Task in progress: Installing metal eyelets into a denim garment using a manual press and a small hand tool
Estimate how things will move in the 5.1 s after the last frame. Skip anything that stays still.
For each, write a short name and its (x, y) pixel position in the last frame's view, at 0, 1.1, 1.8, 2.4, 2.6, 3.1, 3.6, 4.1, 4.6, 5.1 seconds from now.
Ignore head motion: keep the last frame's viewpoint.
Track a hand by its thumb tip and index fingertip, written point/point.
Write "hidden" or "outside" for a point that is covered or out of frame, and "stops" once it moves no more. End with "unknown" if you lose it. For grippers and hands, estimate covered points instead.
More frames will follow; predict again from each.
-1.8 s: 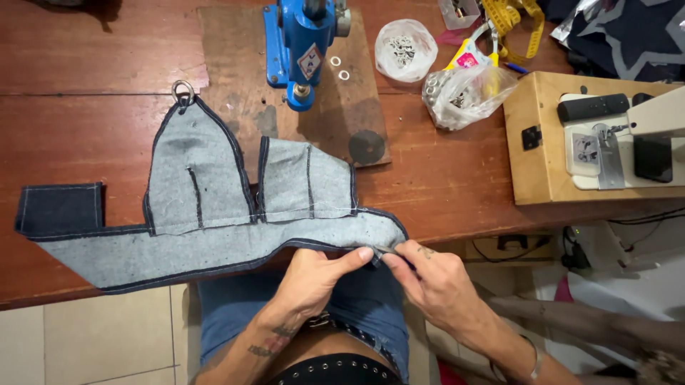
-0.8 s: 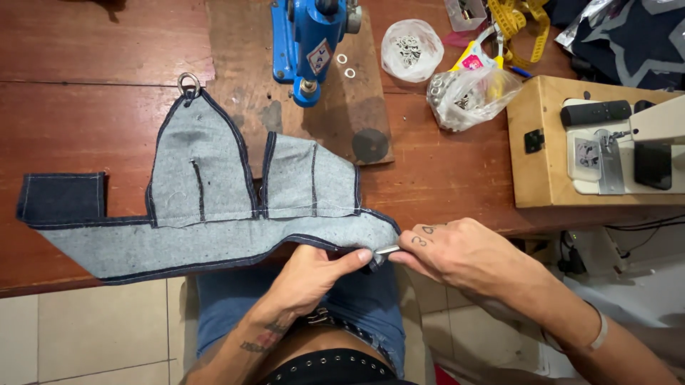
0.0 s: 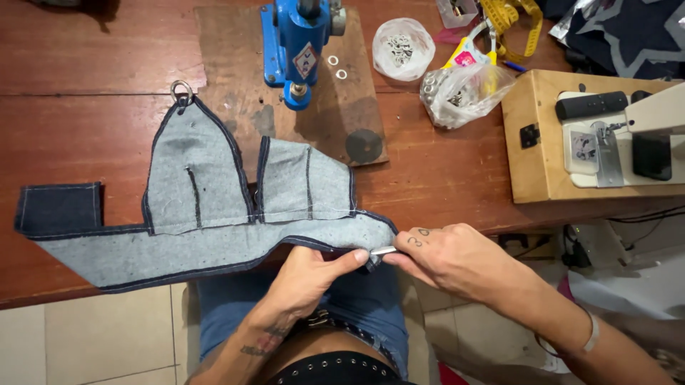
denim garment: (230, 230) (210, 214) (139, 235) (102, 208) (101, 204) (98, 218) (108, 210) (119, 231) (188, 211) (202, 160)
purple thread snips: (385, 251) (375, 215) (461, 143) stops
left hand: (367, 255)/(371, 237) (278, 208)/(274, 212) (213, 233)/(220, 216) (171, 208)/(178, 187) (162, 209)/(151, 190) (166, 246)/(153, 226) (175, 248)/(162, 229) (199, 246)/(196, 224) (274, 273)/(283, 253) (269, 144)/(256, 137)
right hand: (390, 263)/(409, 249) (350, 228)/(367, 218) (471, 116)/(466, 102) (455, 119)/(456, 108) (464, 111)/(464, 101) (380, 121)/(382, 113) (297, 89)/(314, 74) (299, 155)/(310, 128) (326, 193)/(327, 177) (308, 136)/(305, 117)

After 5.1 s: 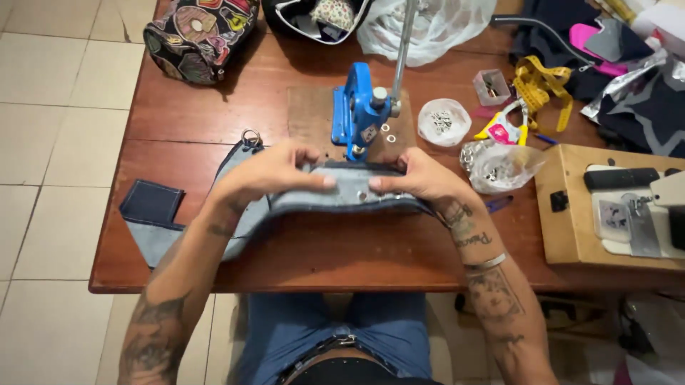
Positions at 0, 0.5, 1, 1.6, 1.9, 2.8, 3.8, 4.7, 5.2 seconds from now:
denim garment: (284, 198) (285, 153) (293, 180) (246, 170) (256, 177) (266, 177) (266, 179) (271, 178) (272, 178)
left hand: (333, 190)/(324, 185) (349, 150)/(338, 135) (339, 145)/(330, 107) (324, 159)/(326, 147) (357, 148)/(359, 125) (361, 153)/(364, 138) stops
right hand: (364, 187)/(362, 172) (375, 146)/(370, 126) (381, 146)/(377, 128) (374, 145)/(375, 129) (372, 147)/(374, 127) (370, 156)/(369, 150) (373, 156)/(370, 146) (367, 148)/(368, 143) (382, 139)/(384, 139)

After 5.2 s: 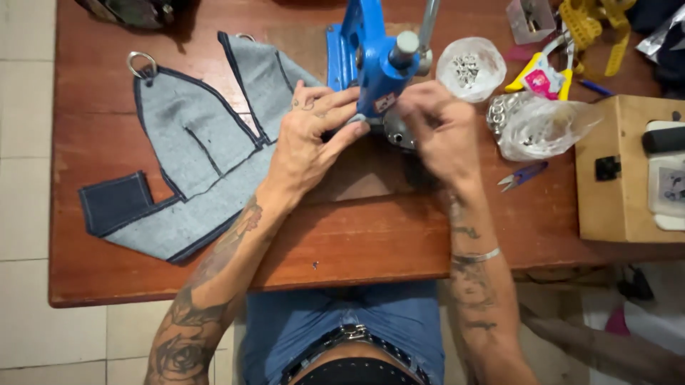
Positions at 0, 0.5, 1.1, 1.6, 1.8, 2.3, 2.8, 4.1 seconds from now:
left hand: (362, 126)/(368, 104) (363, 131)/(369, 105) (362, 129)/(368, 103) (360, 126)/(366, 98) (361, 127)/(367, 100) (362, 128)/(367, 99) (362, 128)/(368, 99) (362, 111)/(368, 100)
right hand: (393, 103)/(396, 102) (410, 89)/(431, 78) (422, 88)/(432, 83) (380, 116)/(384, 113) (371, 117)/(379, 118) (368, 115)/(367, 111) (365, 125)/(367, 116) (360, 125)/(366, 112)

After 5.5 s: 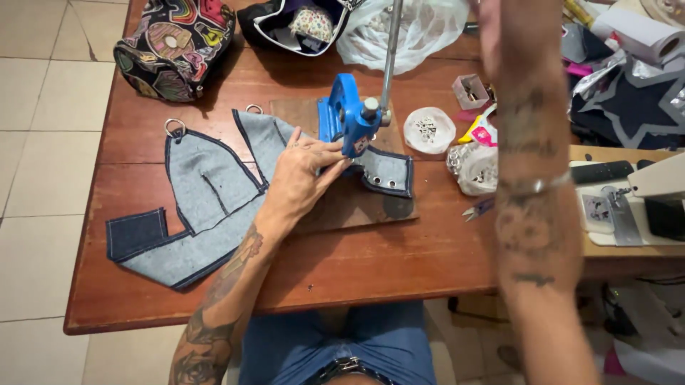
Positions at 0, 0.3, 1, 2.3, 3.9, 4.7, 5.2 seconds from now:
denim garment: (252, 205) (253, 204) (226, 223) (226, 223) (226, 223) (246, 214) (257, 245)
blue manual press with lever: (355, 118) (354, 118) (348, 120) (375, 137) hidden (357, 126) (357, 126)
left hand: (347, 165)/(348, 159) (347, 164)/(350, 158) (339, 118)/(355, 92) (339, 81)/(333, 87) (337, 72)/(335, 84) (335, 172)/(342, 163) (359, 290)/(355, 268)

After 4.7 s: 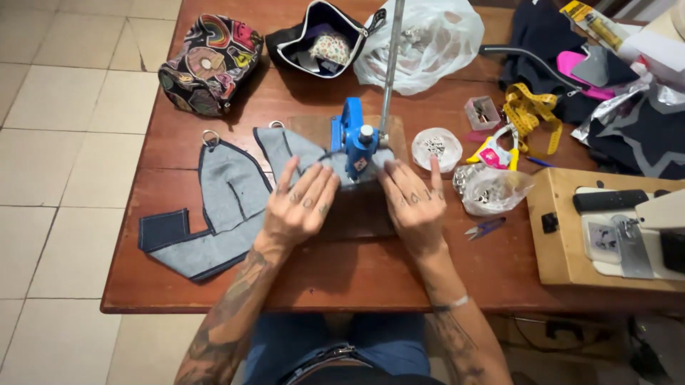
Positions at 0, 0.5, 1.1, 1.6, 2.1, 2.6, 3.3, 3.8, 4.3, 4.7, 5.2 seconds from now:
denim garment: (257, 219) (266, 248) (269, 249) (270, 251) (267, 256) (271, 258) (271, 255) stops
purple thread snips: (486, 228) (486, 228) (482, 228) (434, 268) (410, 275) (382, 270) (388, 259) (380, 257) (380, 257) (385, 257) (400, 235)
silver metal eyelet: hidden (357, 248) (360, 255) (367, 257) (369, 262) (371, 265) (374, 261) (375, 264) (375, 263) (375, 262) (377, 258)
left hand: (333, 188)/(340, 180) (354, 299)/(353, 278) (350, 261)/(351, 272) (361, 257)/(362, 258) (361, 266)/(363, 262) (364, 268)/(366, 263) (368, 258)/(365, 271) (372, 259)/(373, 260) (372, 259)/(375, 262) (370, 260)/(374, 261) (366, 260)/(367, 252)
right hand: (383, 184)/(379, 175) (386, 261)/(382, 250) (509, 257)/(488, 225) (448, 276)/(434, 264) (404, 282)/(411, 271) (376, 278)/(387, 269) (391, 263)/(395, 248) (388, 257)/(389, 253) (388, 259)/(389, 249) (394, 264)/(391, 250) (399, 246)/(399, 237)

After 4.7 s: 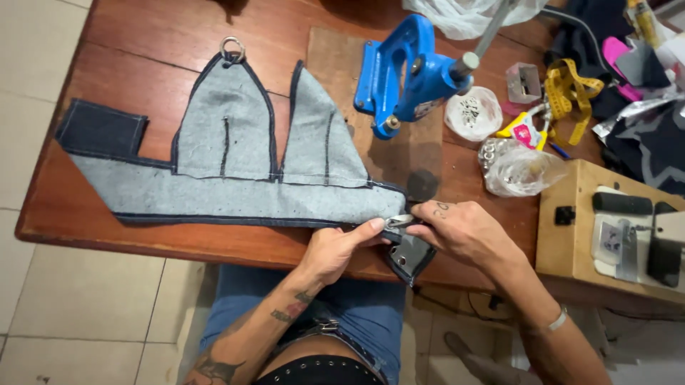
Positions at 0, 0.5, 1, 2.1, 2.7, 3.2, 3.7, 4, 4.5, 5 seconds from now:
purple thread snips: (404, 220) (428, 199) (404, 239) (397, 233) (399, 239) (397, 239) (394, 238) (394, 240) (395, 240) (394, 234)
silver metal eyelet: (389, 224) (388, 219) (387, 221) (384, 218) (384, 219) (383, 220) (380, 218) (381, 219) (380, 217) (374, 214)
left hand: (386, 220)/(384, 221) (380, 220)/(375, 210) (377, 222)/(375, 213) (375, 221)/(371, 217) (374, 220)/(370, 217) (373, 221)/(367, 215) (371, 220)/(366, 212) (371, 220)/(366, 219) (370, 221)/(366, 214) (365, 219)/(363, 212)
right hand: (413, 229)/(409, 214) (425, 212)/(424, 200) (397, 247)/(406, 244) (395, 245)/(406, 245) (393, 245)/(398, 253) (390, 242)/(393, 257) (387, 242)/(390, 254) (387, 242)/(388, 255) (388, 243)/(392, 264) (395, 243)/(387, 260)

